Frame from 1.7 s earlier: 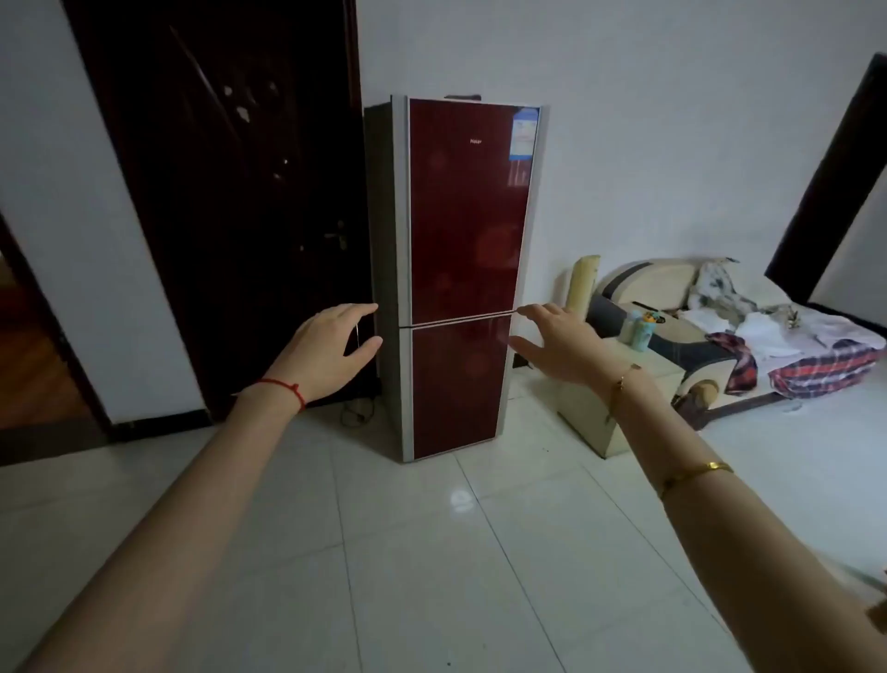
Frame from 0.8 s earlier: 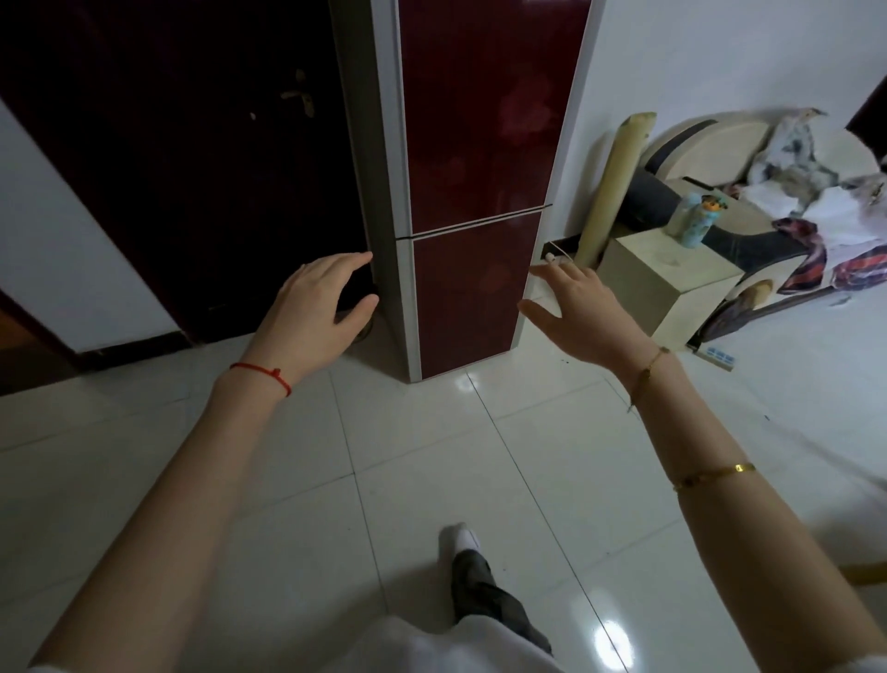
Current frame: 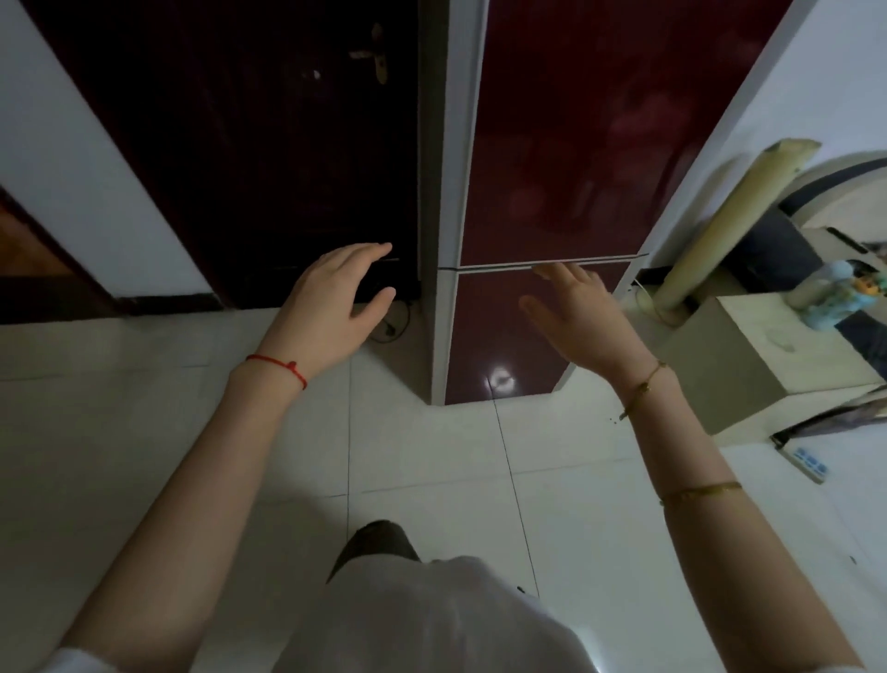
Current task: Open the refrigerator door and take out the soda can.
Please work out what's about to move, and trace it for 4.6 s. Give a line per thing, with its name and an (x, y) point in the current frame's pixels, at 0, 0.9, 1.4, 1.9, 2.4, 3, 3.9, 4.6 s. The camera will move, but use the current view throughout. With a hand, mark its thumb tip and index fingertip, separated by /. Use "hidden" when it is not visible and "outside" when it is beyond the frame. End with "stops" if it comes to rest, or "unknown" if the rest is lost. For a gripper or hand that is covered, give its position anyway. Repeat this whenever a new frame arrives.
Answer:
dark red upper refrigerator door: (589, 111) (589, 111) (589, 111) (605, 89) (605, 85) (643, 106) (752, 173) (845, 166)
left hand: (390, 288)/(387, 242) (382, 122)/(389, 89) (427, 109)/(431, 69) (439, 107)/(448, 86) (435, 108)/(447, 88) (475, 146)/(491, 138) (569, 168)/(598, 117) (733, 222)/(785, 170)
right hand: (524, 301)/(539, 267) (453, 180)/(471, 172) (447, 158)/(480, 146) (439, 142)/(473, 124) (434, 148)/(467, 133) (483, 185)/(511, 185) (609, 255)/(646, 244) (832, 332)/(835, 332)

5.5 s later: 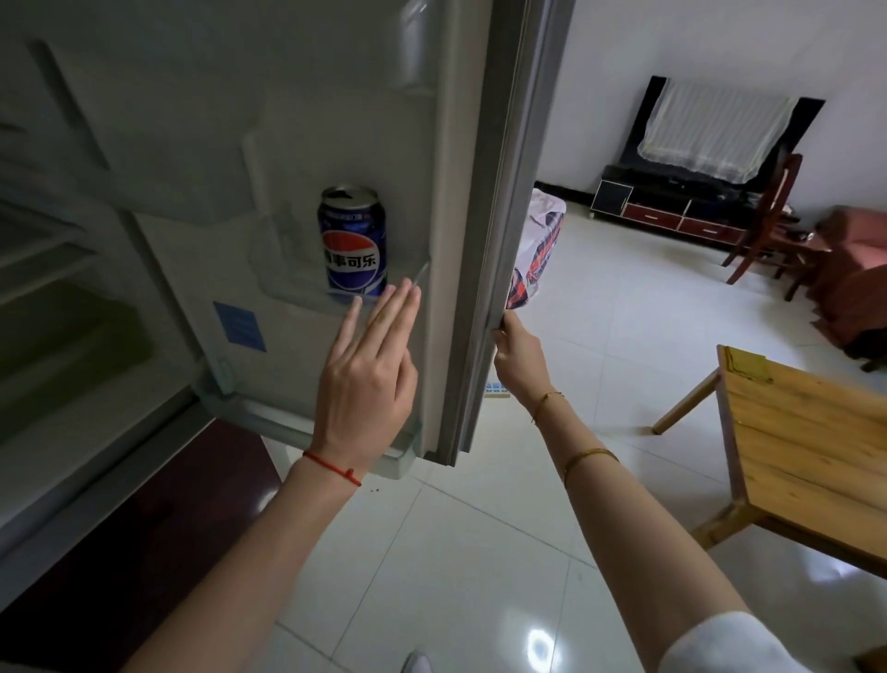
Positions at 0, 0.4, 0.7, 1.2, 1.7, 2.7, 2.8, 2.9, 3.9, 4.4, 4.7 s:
dark red upper refrigerator door: (346, 194) (343, 181) (341, 168) (336, 143) (343, 140) (365, 149) (370, 157) (374, 155) (424, 212) (365, 274) (264, 334)
blue Pepsi soda can: (353, 244) (353, 244) (353, 244) (353, 244) (417, 184) (452, 181) (457, 192) (467, 203) (481, 352) (365, 510) outside
left hand: (402, 348)/(409, 287) (436, 293)/(440, 240) (446, 258)/(441, 213) (430, 211)/(389, 176) (442, 187)/(394, 165) (476, 176)/(424, 155) (481, 189)/(432, 166) (486, 202)/(447, 172) (496, 350)/(449, 322) (412, 496)/(291, 488) (316, 666)/(128, 670)
right hand: (501, 334)/(492, 330) (503, 281)/(490, 285) (503, 263)/(492, 269) (496, 243)/(480, 245) (494, 232)/(477, 236) (499, 241)/(501, 252) (500, 245)/(505, 257) (502, 250)/(506, 264) (503, 326)/(498, 277) (437, 422)/(436, 355) (325, 516)/(325, 422)

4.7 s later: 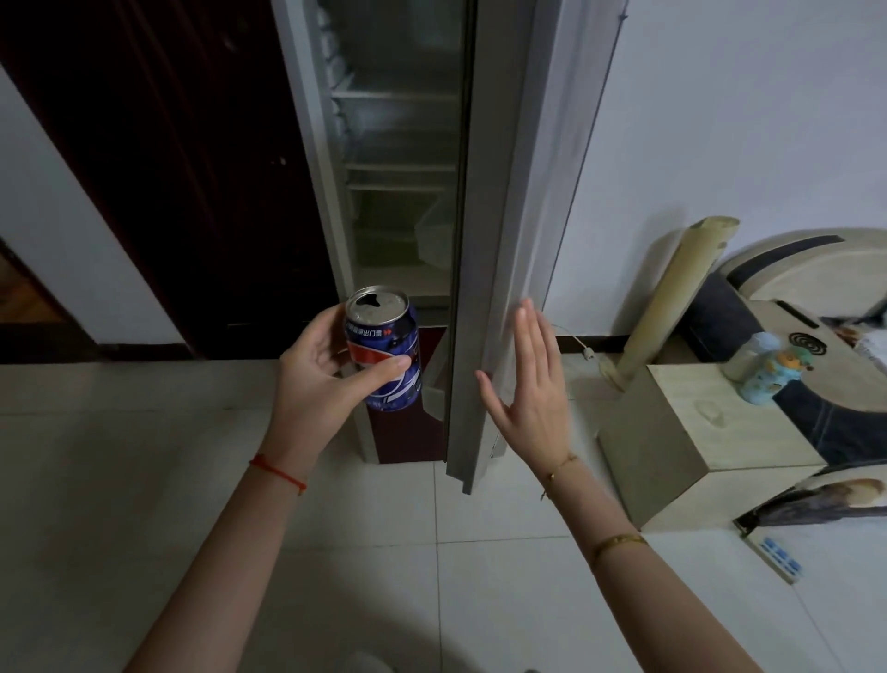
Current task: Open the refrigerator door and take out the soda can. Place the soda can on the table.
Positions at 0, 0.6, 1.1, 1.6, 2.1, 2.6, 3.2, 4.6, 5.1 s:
dark red upper refrigerator door: (520, 215) (419, 172) (384, 123) (379, 97) (392, 98) (394, 98) (394, 98) (394, 98) hidden
blue Pepsi soda can: (384, 348) (287, 328) (260, 278) (267, 242) (279, 227) (302, 221) (374, 268) outside outside
left hand: (406, 368)/(369, 304) (282, 334)/(250, 280) (258, 268)/(229, 226) (271, 232)/(243, 192) (281, 213)/(259, 178) (295, 204)/(279, 172) (346, 258)/(353, 226) outside outside
right hand: (479, 366)/(521, 310) (358, 296)/(369, 243) (333, 253)/(320, 197) (328, 216)/(319, 168) (334, 207)/(324, 163) (329, 223)/(328, 218) (370, 289)/(359, 279) outside outside

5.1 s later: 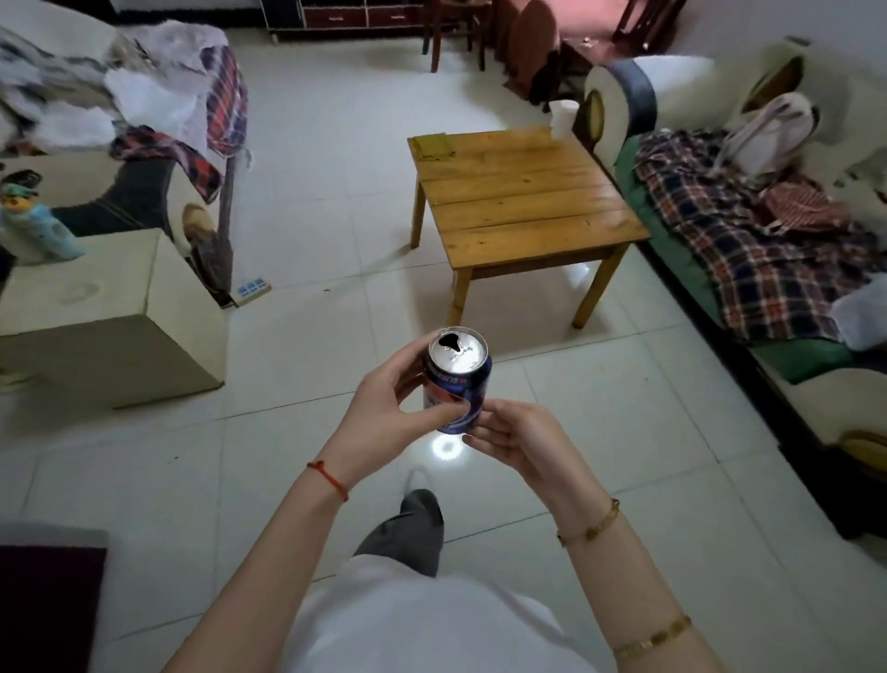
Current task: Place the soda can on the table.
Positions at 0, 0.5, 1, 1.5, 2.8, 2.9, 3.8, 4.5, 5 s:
blue Pepsi soda can: (456, 382) (550, 236) (604, 168) (647, 112) (573, 148) (570, 157) (563, 186) stops
left hand: (459, 414)/(446, 336) (557, 238)/(557, 185) (620, 157)/(615, 124) (668, 103)/(658, 71) (587, 142)/(571, 128) (582, 152)/(567, 140) (574, 180)/(562, 167) (572, 162)/(559, 152) (571, 151)/(555, 140)
right hand: (492, 412)/(464, 409) (574, 264)/(549, 264) (621, 188)/(603, 192) (662, 126)/(644, 135) (583, 159)/(576, 156) (580, 168)/(573, 163) (573, 193)/(568, 192) (601, 158)/(598, 150) (612, 136)/(604, 127)

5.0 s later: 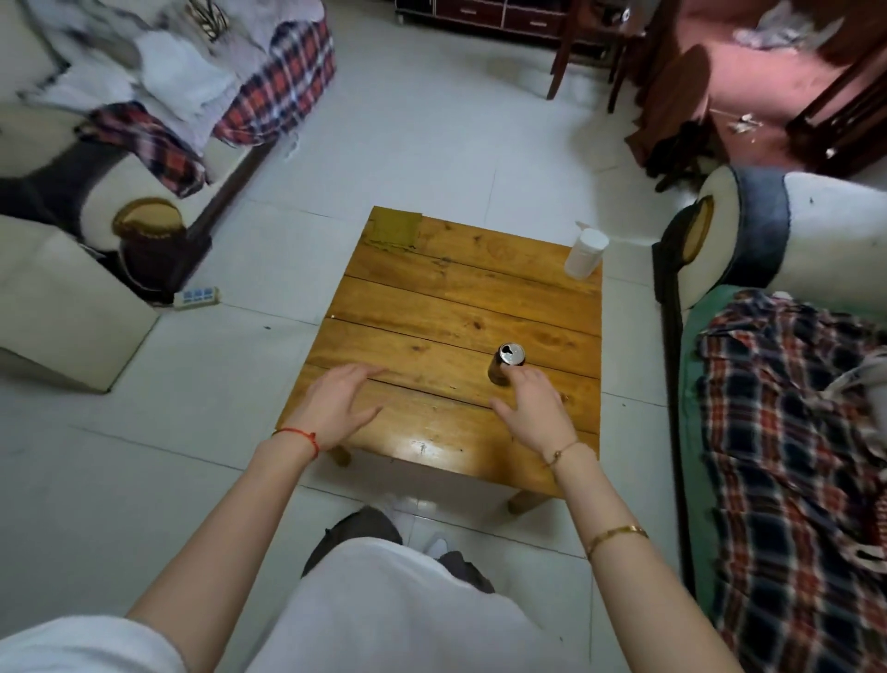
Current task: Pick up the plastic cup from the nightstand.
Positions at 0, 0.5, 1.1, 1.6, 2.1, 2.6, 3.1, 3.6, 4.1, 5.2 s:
left hand: (383, 403)/(384, 365) (170, 445)/(165, 409) outside outside outside outside outside outside outside outside
right hand: (490, 395)/(503, 363) (333, 393)/(344, 357) outside outside outside outside outside outside outside outside

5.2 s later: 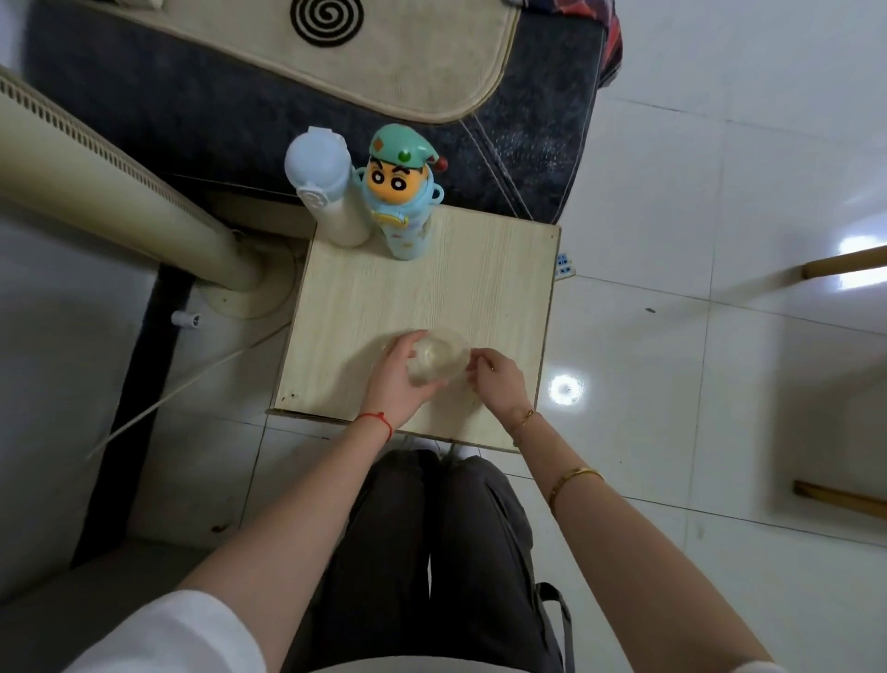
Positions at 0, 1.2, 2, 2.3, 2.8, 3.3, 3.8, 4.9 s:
clear plastic cup: (438, 357) (618, 344) outside hidden hidden hidden hidden outside
left hand: (449, 383)/(428, 335) (661, 437)/(630, 296) unknown
right hand: (484, 364)/(464, 360) (704, 437)/(636, 406) outside unknown

